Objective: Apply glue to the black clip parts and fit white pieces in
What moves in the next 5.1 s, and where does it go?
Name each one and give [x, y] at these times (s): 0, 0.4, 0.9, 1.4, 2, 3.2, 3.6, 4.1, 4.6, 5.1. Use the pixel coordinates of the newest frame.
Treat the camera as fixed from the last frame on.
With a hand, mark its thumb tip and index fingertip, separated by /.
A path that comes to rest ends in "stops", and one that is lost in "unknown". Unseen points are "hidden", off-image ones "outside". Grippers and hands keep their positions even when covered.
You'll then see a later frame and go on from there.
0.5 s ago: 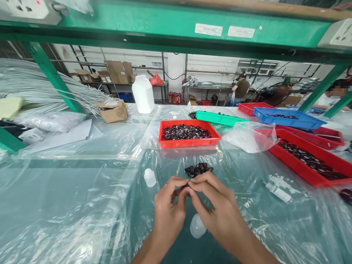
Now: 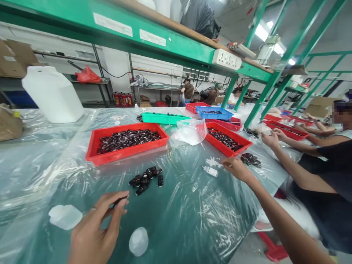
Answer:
black clip part: [119, 201] [120, 201] [127, 202] [130, 201] [131, 200] [133, 204] [136, 207] [137, 209] [140, 211] [144, 212]
small white insert piece: hidden hidden hidden hidden hidden [187, 196] [131, 208] [130, 213] [134, 214] [137, 217]
left hand: [125, 206]/[126, 196] [127, 204]/[130, 195] [129, 205]/[134, 196] [127, 206]/[135, 198] [127, 206]/[136, 198] [129, 211]/[135, 201] [127, 212]/[135, 204] [128, 216]/[136, 207] [128, 217]/[139, 208] [133, 217]/[143, 210]
right hand: [218, 163]/[219, 161] [217, 169]/[217, 166] [215, 167]/[216, 166] [217, 168]/[218, 165] [218, 167]/[219, 165] [187, 185]/[188, 189] [132, 207]/[134, 212] [126, 217]/[132, 216] [130, 217]/[133, 216] [131, 220]/[135, 219]

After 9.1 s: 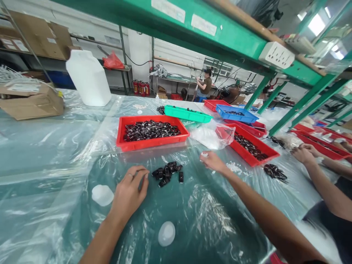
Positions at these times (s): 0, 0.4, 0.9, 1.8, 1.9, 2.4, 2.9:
translucent glue squeeze bottle: [167, 233] [167, 233] [167, 233] [167, 233] [167, 233] [167, 233] [186, 199]
black clip part: [181, 177] [181, 177] [181, 177] [181, 178] [171, 181] [149, 188] [163, 206]
handful of white insert pieces: [205, 155] [202, 165] [202, 167] [207, 168] stops
left hand: [146, 175]/[149, 173] [147, 176]/[150, 175] [149, 178]/[148, 174] [164, 186]/[161, 183] [171, 187]/[169, 185] [152, 194]/[152, 187] [162, 211]/[170, 204]
right hand: [199, 159]/[201, 158] [197, 167]/[197, 161] [199, 169]/[198, 159] [178, 185]/[180, 180] [169, 187]/[172, 181] outside/[168, 233] [188, 205]/[184, 193]

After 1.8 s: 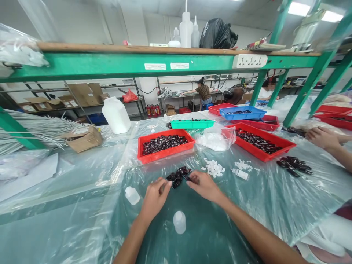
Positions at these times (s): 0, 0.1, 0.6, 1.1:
translucent glue squeeze bottle: [179, 222] [179, 222] [179, 222] [190, 192]
black clip part: [189, 178] [179, 181] [162, 186] [171, 196]
left hand: [172, 183]/[171, 182] [176, 183]/[176, 182] [163, 188]/[163, 184] [170, 198]/[174, 192]
right hand: [185, 183]/[187, 180] [177, 184]/[179, 180] [186, 242]/[178, 218] [190, 195]/[185, 184]

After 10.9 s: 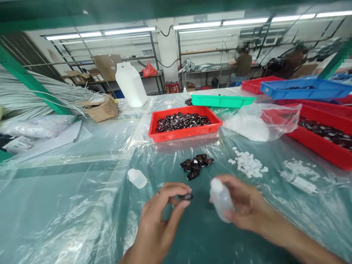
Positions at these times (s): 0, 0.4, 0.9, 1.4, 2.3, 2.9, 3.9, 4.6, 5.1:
translucent glue squeeze bottle: [222, 199] [205, 234] [205, 234] [205, 234] [205, 234] [205, 234] [205, 234] [206, 232] [219, 200]
black clip part: [186, 197] [176, 188] [172, 189] [179, 203] [173, 208] hidden hidden hidden hidden
black clip part: hidden hidden hidden hidden hidden hidden [197, 184] [180, 189] [186, 202]
small white insert piece: hidden hidden [234, 161] [187, 201] [180, 204] hidden hidden hidden hidden
left hand: [182, 198]/[189, 194] [176, 191]/[180, 187] [173, 192]/[178, 188] [181, 207]/[185, 203] [176, 209]/[181, 207] [164, 185]/[167, 172] [188, 199]/[192, 186] [177, 194]/[186, 186] [183, 207]/[193, 198]
right hand: [221, 215]/[213, 187] [228, 249]/[206, 197] [223, 161]/[228, 163] [189, 204]/[186, 204] [186, 213]/[175, 220] [183, 118]/[185, 114] [201, 183]/[203, 182] [210, 260]/[195, 225] [222, 207]/[212, 192]

